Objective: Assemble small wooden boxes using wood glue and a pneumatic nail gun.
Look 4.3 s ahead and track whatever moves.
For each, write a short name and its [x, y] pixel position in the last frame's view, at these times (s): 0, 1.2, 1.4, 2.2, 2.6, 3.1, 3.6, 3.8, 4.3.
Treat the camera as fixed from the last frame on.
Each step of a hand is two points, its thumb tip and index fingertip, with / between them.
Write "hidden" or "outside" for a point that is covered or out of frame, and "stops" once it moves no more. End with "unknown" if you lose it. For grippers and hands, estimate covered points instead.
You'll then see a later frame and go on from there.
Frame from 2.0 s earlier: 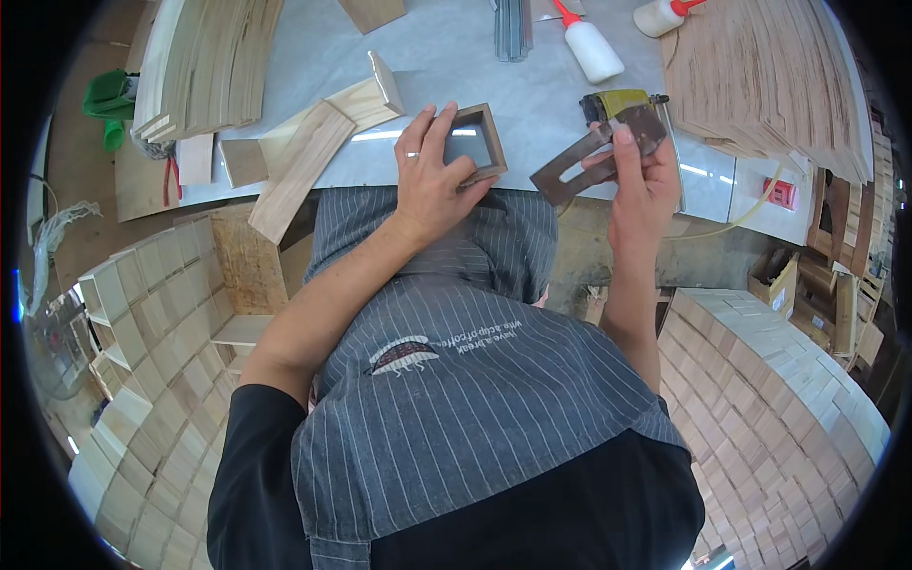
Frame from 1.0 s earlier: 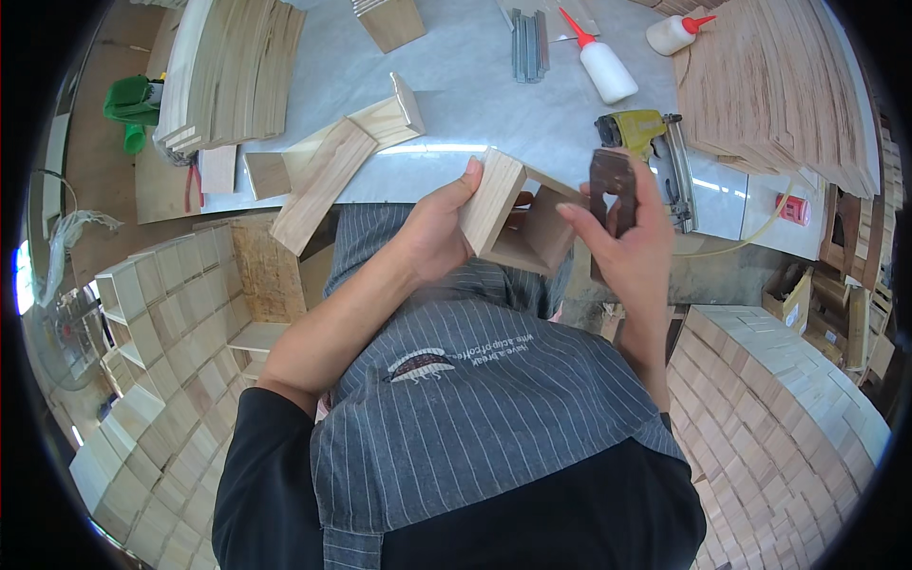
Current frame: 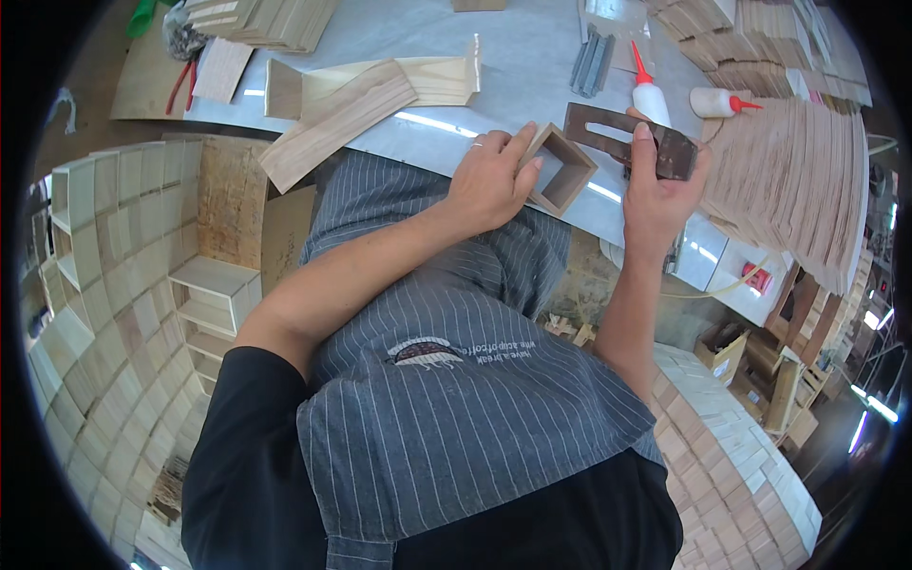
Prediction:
slotted metal plane blade: [630, 141] [650, 112] [627, 70] [720, 174] [552, 237] [428, 194] [525, 261] [503, 234] [508, 165]
yellow utility knife: hidden [154, 5] [154, 5] [177, 11] [186, 13] [250, 188] [470, 270] [452, 244] [396, 197]
left hand: [536, 164]/[528, 126] [550, 178]/[534, 137] [535, 220]/[524, 185] outside [193, 7]/[183, 15] [252, 187]/[277, 205] [440, 307]/[457, 247] [427, 270]/[431, 233] [361, 190]/[388, 214]
right hand: [641, 129]/[664, 135] [676, 100]/[685, 94] [657, 65]/[659, 64] [712, 213]/[718, 189] [578, 234]/[588, 183] [372, 216]/[398, 181] [487, 255]/[510, 229] [460, 238]/[483, 206] [529, 185]/[537, 171]

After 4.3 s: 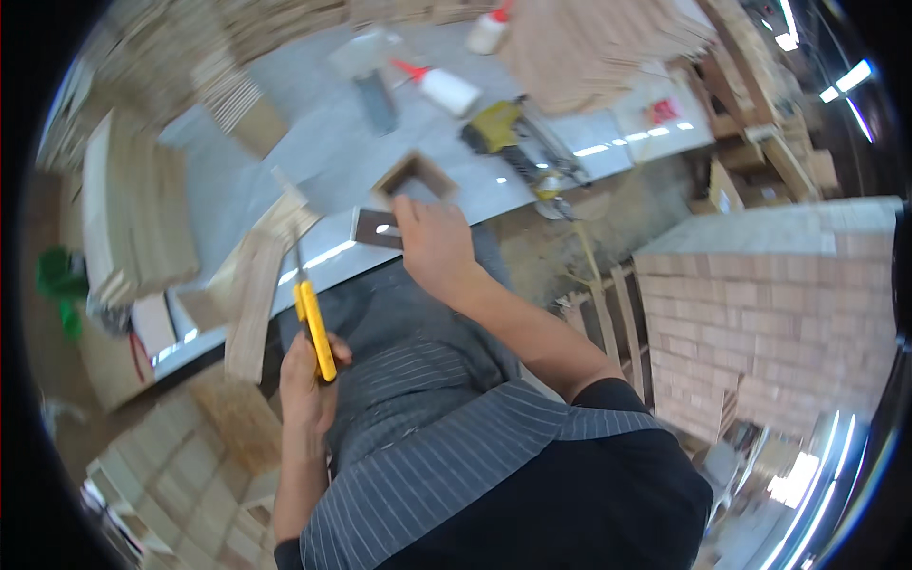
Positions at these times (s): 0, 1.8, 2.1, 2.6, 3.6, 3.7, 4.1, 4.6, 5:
slotted metal plane blade: [382, 229] [482, 289] [482, 288] [469, 311] [462, 182] [441, 196] [458, 178] [428, 201] [423, 204]
yellow utility knife: [312, 321] [422, 266] [422, 265] [418, 259] stops
left hand: [292, 335]/[328, 337] [417, 291]/[404, 265] [418, 291]/[403, 264] [415, 287]/[395, 241] [431, 283]/[414, 240] [431, 284]/[415, 239] [425, 281]/[411, 238] stops
right hand: [410, 229]/[404, 215] [463, 308]/[461, 274] [463, 307]/[460, 273] [458, 324]/[446, 294] [472, 210]/[475, 199] [462, 219]/[466, 208] [473, 210]/[474, 206] [459, 221]/[463, 215] [450, 225]/[458, 219]

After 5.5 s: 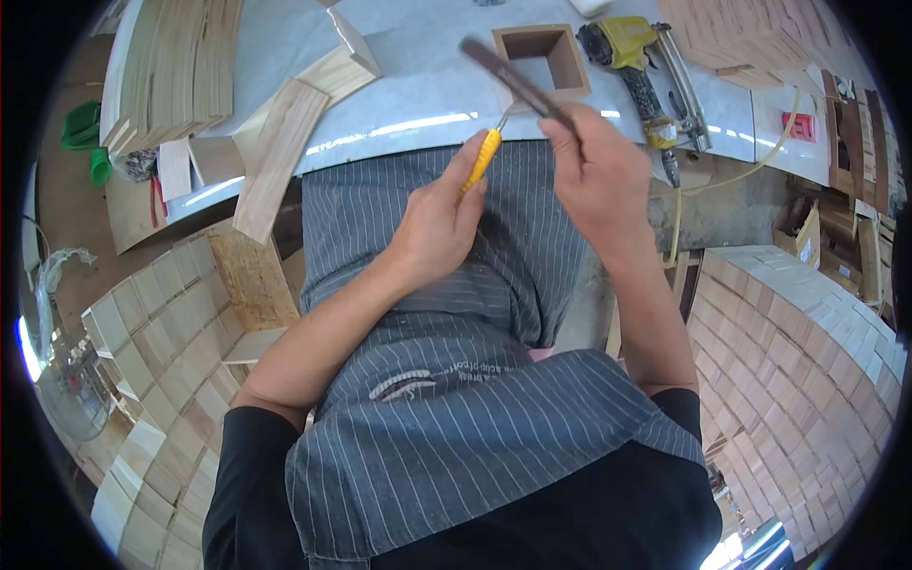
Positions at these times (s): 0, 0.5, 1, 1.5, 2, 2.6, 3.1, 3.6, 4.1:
slotted metal plane blade: [522, 88] [524, 79] [508, 101] [511, 83] [512, 98] [513, 95] [498, 102] stops
right hand: [549, 121]/[566, 130] [547, 113]/[555, 110] [538, 129]/[544, 123] [539, 119]/[545, 117] [539, 120]/[545, 117] [538, 123]/[548, 126] [533, 125]/[544, 129] [534, 121]/[548, 128] [525, 124]/[532, 119]

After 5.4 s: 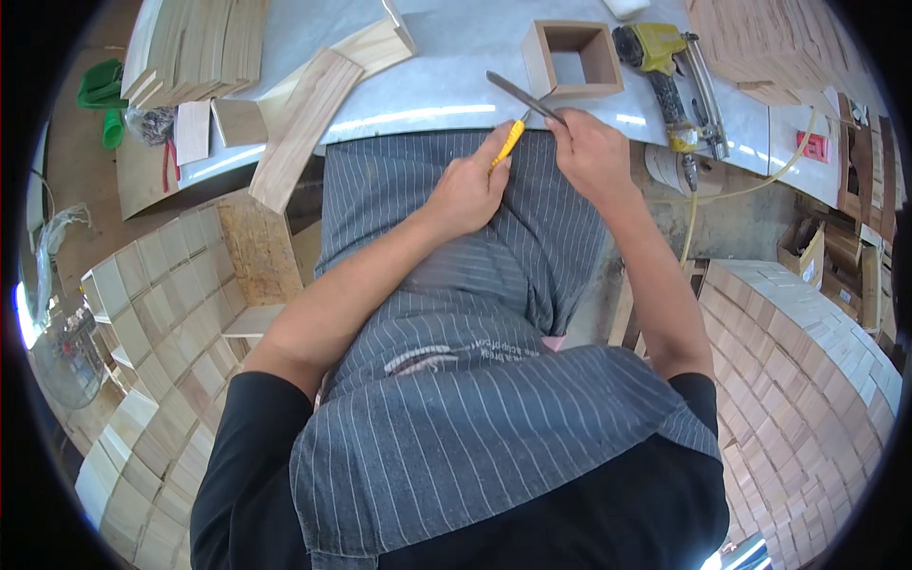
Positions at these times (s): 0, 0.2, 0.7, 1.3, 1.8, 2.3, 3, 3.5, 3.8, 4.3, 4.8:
slotted metal plane blade: [526, 98] [531, 103] [646, 122] [623, 27] hidden hidden hidden outside [248, 10] [146, 36] [151, 6]
yellow utility knife: [510, 141] [511, 145] [433, 192] [368, 169] [260, 133] [220, 105] [203, 83] [165, 168] [163, 84] [216, 64] [219, 97]
left hand: [505, 162]/[506, 123] [508, 164]/[507, 124] [425, 216]/[421, 162] [378, 201]/[359, 176] [276, 151]/[251, 123] [233, 101]/[225, 95] [209, 68]/[206, 62] [166, 176]/[162, 180] [162, 124]/[138, 117] [207, 173]/[169, 95] [218, 168]/[179, 180]
right hand: [553, 122]/[561, 121] [557, 123]/[562, 121] [638, 145]/[643, 122] [601, 81]/[608, 68] unknown

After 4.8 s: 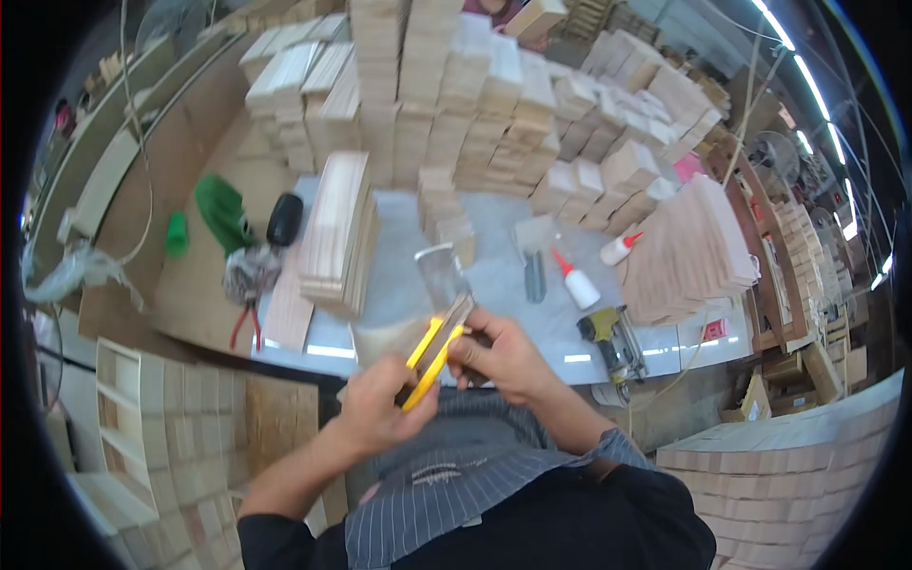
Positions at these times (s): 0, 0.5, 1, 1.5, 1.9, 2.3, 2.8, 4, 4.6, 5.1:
slotted metal plane blade: [449, 292] [585, 302] [563, 363] [560, 353] stops
yellow utility knife: [433, 351] [219, 289] [204, 294] [218, 307] stops
flat wooden plank: [398, 362] [398, 362] [398, 362] [398, 362] [387, 365] [411, 395] [448, 360] [457, 363] [447, 373] [451, 359]
U-shaped wooden box frame: [399, 339] [399, 339] [399, 339] [399, 339] [399, 339] [432, 349] [492, 359] [507, 355] [498, 355] [509, 358]
left hand: [431, 388]/[410, 386] [236, 301]/[209, 294] [214, 304]/[197, 301] [419, 419]/[413, 399] [432, 356]/[405, 316] [463, 401]/[453, 346] [494, 385]/[505, 334] [502, 382]/[509, 330] [492, 391]/[500, 330] [492, 384]/[502, 337]
right hand: [445, 341]/[428, 324] [576, 314]/[600, 268] [559, 368]/[567, 354] [560, 363]/[571, 346] [498, 350]/[511, 309] [486, 372]/[491, 325] [498, 390]/[508, 334] [522, 388]/[527, 348] [512, 388]/[524, 340] [497, 389]/[504, 336]

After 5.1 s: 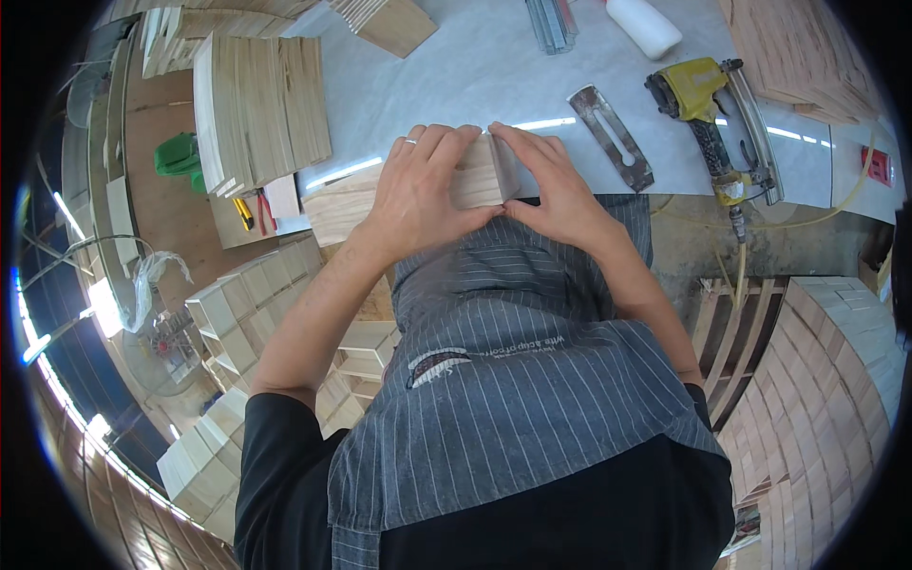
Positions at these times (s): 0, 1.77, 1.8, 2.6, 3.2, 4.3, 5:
flat wooden plank: [402, 191] [409, 185] [409, 186] [411, 187] [419, 186] [422, 182] [419, 177]
yellow pneumatic nail gun: [714, 125] [714, 125] [714, 125] [713, 112] [707, 116] [603, 143] [598, 190]
left hand: [487, 207]/[478, 132] [484, 205]/[479, 132] [484, 205]/[479, 132] [497, 198]/[491, 127] [513, 196]/[506, 131] [523, 197]/[512, 127] [523, 192]/[513, 124]
right hand: [509, 207]/[497, 125] [507, 203]/[495, 129] [507, 203]/[495, 129] [688, 125]/[723, 76] [689, 131]/[715, 107] [613, 183]/[610, 139] [610, 226]/[601, 177]

